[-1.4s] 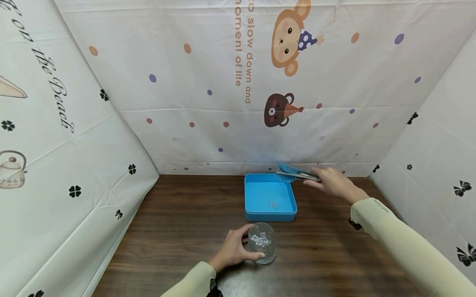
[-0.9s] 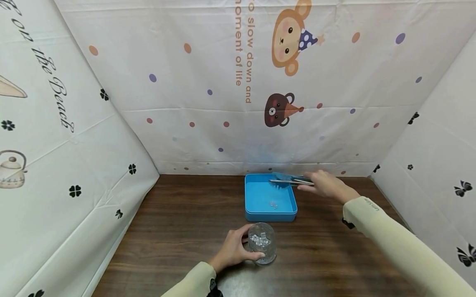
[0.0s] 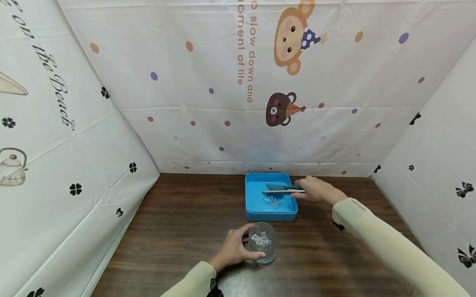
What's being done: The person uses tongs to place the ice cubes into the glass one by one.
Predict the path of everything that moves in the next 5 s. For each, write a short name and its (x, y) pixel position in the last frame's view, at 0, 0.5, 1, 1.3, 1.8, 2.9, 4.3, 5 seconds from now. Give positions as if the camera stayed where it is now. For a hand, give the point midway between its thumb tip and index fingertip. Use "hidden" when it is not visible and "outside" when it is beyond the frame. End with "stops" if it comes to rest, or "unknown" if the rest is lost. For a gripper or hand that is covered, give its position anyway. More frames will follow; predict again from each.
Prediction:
metal tongs: (285, 190) (285, 193) (284, 194) (284, 194) (285, 192) (289, 178) (286, 202) (284, 219)
clear ice cube: (273, 203) (273, 203) (273, 203) (273, 202) (273, 199) (274, 181) (266, 205) (263, 223)
right hand: (295, 194) (295, 198) (295, 199) (294, 199) (295, 198) (300, 186) (302, 212) (301, 230)

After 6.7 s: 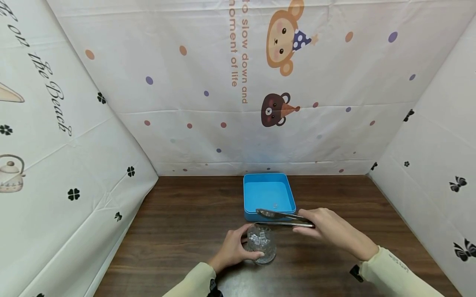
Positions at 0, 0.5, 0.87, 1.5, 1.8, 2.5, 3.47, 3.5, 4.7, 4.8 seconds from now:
metal tongs: (285, 219) (290, 200) (294, 187) (294, 180) (292, 183) (285, 192) (286, 196) (286, 197) (287, 192) (287, 190)
clear ice cube: (275, 206) (275, 206) (275, 206) (275, 206) (275, 206) (275, 206) (275, 204) (275, 204) (276, 198) (276, 196)
right hand: (300, 229) (303, 209) (305, 193) (306, 187) (304, 189) (296, 195) (298, 201) (298, 201) (301, 200) (302, 199)

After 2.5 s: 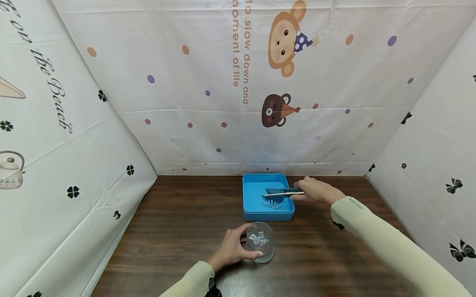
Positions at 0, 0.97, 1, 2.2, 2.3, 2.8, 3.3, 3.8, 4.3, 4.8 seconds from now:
metal tongs: (284, 192) (285, 196) (285, 197) (287, 192) (287, 190) (289, 184) (289, 185) (285, 197) (283, 219) (281, 222)
clear ice cube: (274, 205) (274, 204) (274, 204) (276, 198) (276, 196) (276, 188) (275, 189) (269, 200) (263, 223) (262, 228)
right hand: (295, 196) (297, 201) (297, 202) (300, 200) (301, 199) (307, 194) (307, 195) (305, 206) (301, 229) (301, 233)

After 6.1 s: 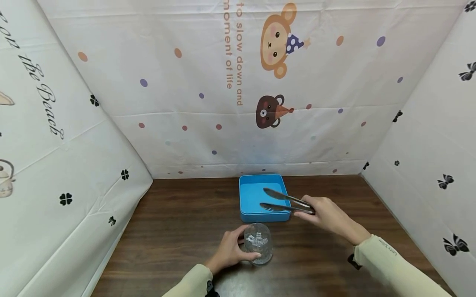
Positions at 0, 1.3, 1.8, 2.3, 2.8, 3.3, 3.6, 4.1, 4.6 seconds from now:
metal tongs: (289, 204) (336, 192) (337, 194) stops
right hand: (302, 214) (345, 202) (345, 206) (344, 210) (344, 212) (345, 210) (347, 198) (338, 193) (335, 195)

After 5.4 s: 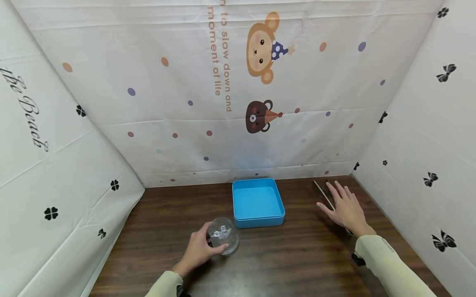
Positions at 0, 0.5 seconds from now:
clear drinking glass: (223, 236) (200, 214)
left hand: (224, 235) (198, 215)

